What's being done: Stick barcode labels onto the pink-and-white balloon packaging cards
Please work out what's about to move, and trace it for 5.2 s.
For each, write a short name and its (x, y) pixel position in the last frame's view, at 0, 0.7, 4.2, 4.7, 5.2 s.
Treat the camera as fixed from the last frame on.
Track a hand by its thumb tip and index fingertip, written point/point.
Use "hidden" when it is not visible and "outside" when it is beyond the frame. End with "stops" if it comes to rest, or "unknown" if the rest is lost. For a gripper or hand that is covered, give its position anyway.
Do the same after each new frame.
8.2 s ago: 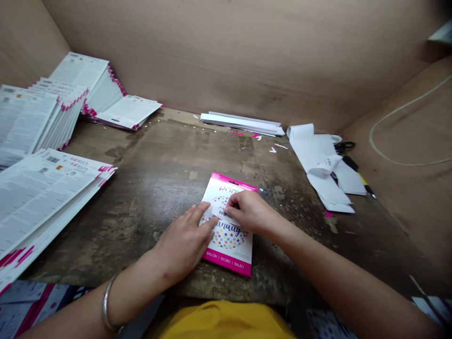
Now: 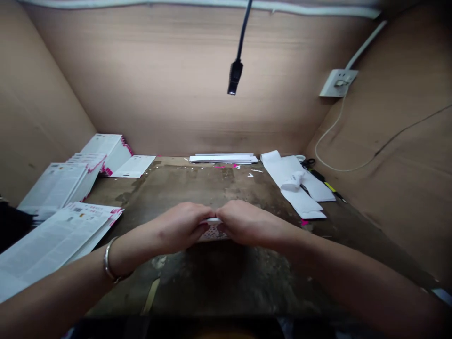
white paper strip: hidden hidden (214, 156) (213, 157) (219, 143)
left hand: (207, 226)/(216, 222) (201, 237)/(201, 226) unknown
right hand: (226, 225)/(227, 231) (228, 237)/(222, 229) (215, 160)/(216, 159) (212, 158)/(213, 157) (224, 154)/(224, 156)

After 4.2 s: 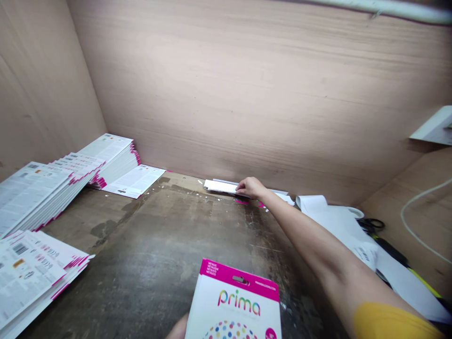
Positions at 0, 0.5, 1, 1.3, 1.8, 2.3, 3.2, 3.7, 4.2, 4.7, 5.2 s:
white paper strip: (237, 186) (235, 187) (262, 184) outside outside outside outside outside outside stops
right hand: (236, 191)/(237, 190) (234, 189)/(235, 186) (269, 205)/(266, 206) outside outside outside outside outside outside outside outside

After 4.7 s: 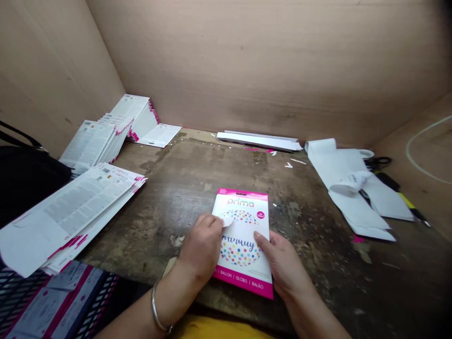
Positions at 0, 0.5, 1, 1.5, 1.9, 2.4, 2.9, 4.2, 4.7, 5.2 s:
stack of pink-and-white balloon cards: (242, 239) (238, 237) (237, 233) (236, 237) (235, 236) (237, 236) (236, 236) (225, 235) (229, 235) (234, 236)
white paper strip: (237, 228) (236, 230) (230, 228) (231, 230) (232, 232) (231, 230) (230, 230) (226, 228) (232, 230) (232, 230)
white barcode label: hidden hidden hidden hidden hidden hidden hidden outside outside (372, 326)
left hand: (221, 225)/(224, 225) (221, 231)/(224, 230) (220, 229)/(224, 227) (219, 230)/(223, 226) (223, 242)/(229, 233) (226, 237)/(229, 224) (219, 227)/(223, 225) (217, 250)/(223, 231) unknown
right hand: (252, 231)/(247, 227) (252, 259)/(244, 235) (219, 265)/(219, 231) (243, 274)/(235, 239) (237, 273)/(230, 238) (234, 274)/(236, 234) (231, 275)/(231, 236) (277, 274)/(269, 260) outside unknown

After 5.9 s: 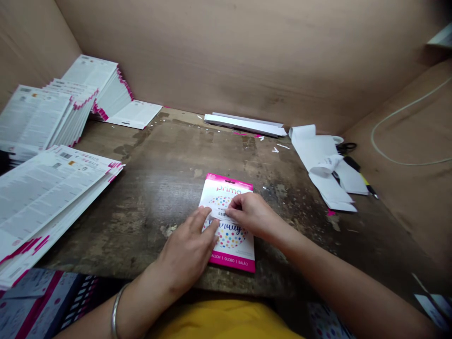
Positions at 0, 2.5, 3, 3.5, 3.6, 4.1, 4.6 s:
stack of pink-and-white balloon cards: (30, 117) (30, 117) (30, 117) (30, 117) (30, 117) (41, 120) (49, 111)

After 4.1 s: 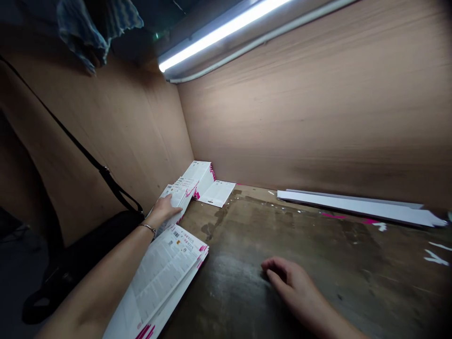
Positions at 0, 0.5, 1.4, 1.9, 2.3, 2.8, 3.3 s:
stack of pink-and-white balloon cards: (169, 204) (175, 201) (177, 198) (176, 200) (206, 170) hidden outside
left hand: (180, 204)/(172, 196) (176, 203)/(180, 196) (180, 205)/(183, 202) (175, 204)/(181, 189) (193, 183)/(198, 171) outside outside
right hand: (267, 270)/(262, 272) (269, 270)/(264, 274) (271, 271)/(265, 275) (270, 271)/(264, 275) (296, 284)/(287, 252) unknown

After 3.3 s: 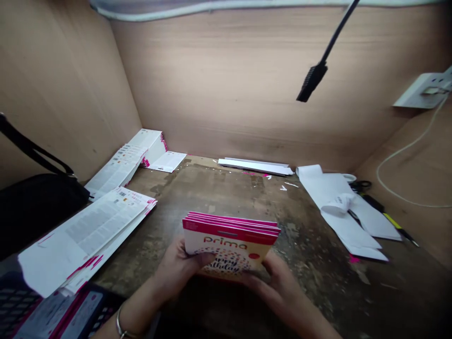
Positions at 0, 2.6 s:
stack of pink-and-white balloon cards: (227, 250) (234, 236)
left hand: (218, 258)/(219, 241) (247, 167)/(244, 169)
right hand: (245, 272)/(238, 253) (279, 227)/(276, 229)

